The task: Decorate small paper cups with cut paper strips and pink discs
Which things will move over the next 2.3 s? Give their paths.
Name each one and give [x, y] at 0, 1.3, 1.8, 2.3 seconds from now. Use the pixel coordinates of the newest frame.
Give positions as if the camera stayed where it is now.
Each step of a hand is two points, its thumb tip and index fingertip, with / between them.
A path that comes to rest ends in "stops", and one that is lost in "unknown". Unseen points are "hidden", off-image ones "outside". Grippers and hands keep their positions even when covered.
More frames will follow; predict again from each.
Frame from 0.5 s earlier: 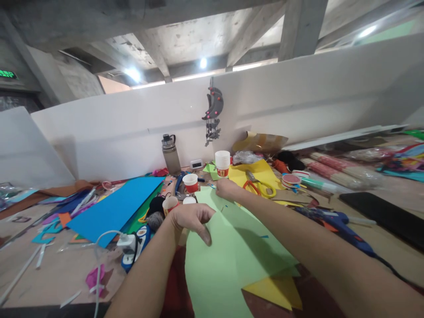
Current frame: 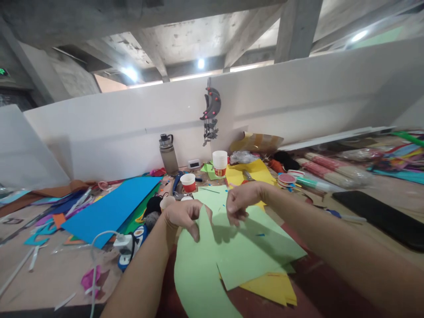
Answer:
light green paper sheet: [200, 265] [223, 209] [241, 216] [238, 238]
dark green pencil: hidden hidden [197, 188] [208, 203]
left hand: [195, 242]/[202, 232] [208, 186]/[205, 181] [210, 186]/[206, 193] [211, 209]/[201, 212]
right hand: [223, 208]/[228, 209] [256, 188]/[250, 200] [262, 206]/[252, 199] [256, 231]/[260, 221]

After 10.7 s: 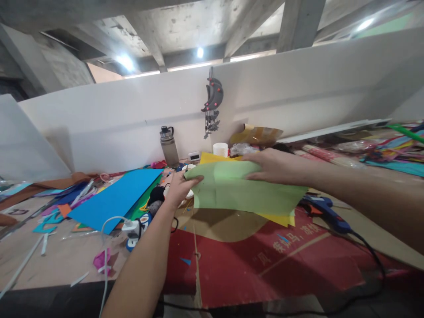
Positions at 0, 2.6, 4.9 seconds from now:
stack of green and yellow paper sheets: [245, 188] [232, 175] [272, 224]
dark green pencil: [185, 170] hidden [209, 209]
left hand: [204, 177]/[203, 174] [210, 174]/[207, 165] [208, 201]/[213, 209]
right hand: [246, 175]/[239, 163] [247, 176]/[251, 169] unknown

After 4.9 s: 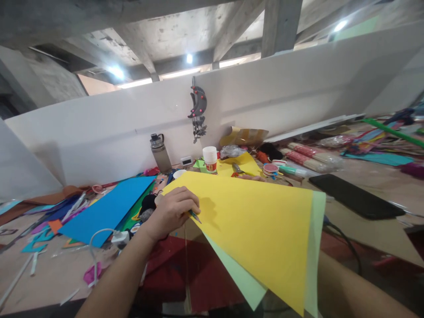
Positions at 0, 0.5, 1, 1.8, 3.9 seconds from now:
light green paper sheet: hidden [228, 163] [234, 183] [228, 189] [234, 237]
stack of green and yellow paper sheets: [252, 225] [228, 172] [227, 191] [224, 192] [229, 244]
dark green pencil: [195, 216] [173, 183] hidden hidden [167, 190]
left hand: [194, 208]/[198, 215] [188, 187]/[184, 183] [182, 184]/[181, 165] [181, 191]/[178, 181] [181, 201]/[175, 196]

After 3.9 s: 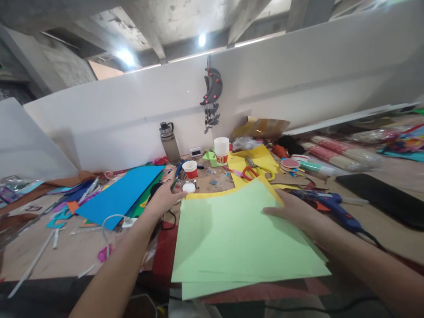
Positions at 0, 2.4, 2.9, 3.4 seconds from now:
light green paper sheet: [242, 231] [231, 237] stops
small red and white paper cup: [172, 197] [172, 197] [172, 197] [168, 162]
dark green pencil: [175, 180] [200, 187] stops
left hand: [189, 192]/[184, 186] [208, 181]/[206, 186] unknown
right hand: [261, 207]/[260, 195] [236, 229]/[240, 229] [178, 229]/[168, 232] [176, 167]/[171, 167]

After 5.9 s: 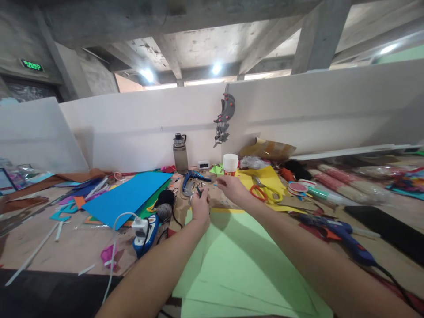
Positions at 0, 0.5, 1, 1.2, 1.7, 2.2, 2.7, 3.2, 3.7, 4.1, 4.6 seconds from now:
dark green pencil: [198, 192] [199, 193] [200, 194] [200, 194] [209, 198] [218, 192] [220, 205] [220, 207] [221, 209] [222, 211] [218, 210]
left hand: [210, 187]/[206, 194] [208, 187]/[206, 193] [209, 188]/[207, 193] [209, 188]/[206, 193] [208, 186]/[214, 186] [214, 189]/[217, 189] [215, 191]/[213, 186] [222, 197]/[224, 196] [237, 213]/[239, 213] [249, 238]/[239, 242] [251, 244]/[242, 242]
right hand: [216, 184]/[215, 184] [215, 187]/[216, 183] [213, 186]/[214, 183] [224, 234]/[219, 237] [213, 187]/[209, 187] [220, 198]/[214, 195] [225, 210]/[223, 208] [218, 203]/[216, 206] [214, 207]/[215, 202] [220, 196]/[218, 199] [198, 183]/[198, 184]

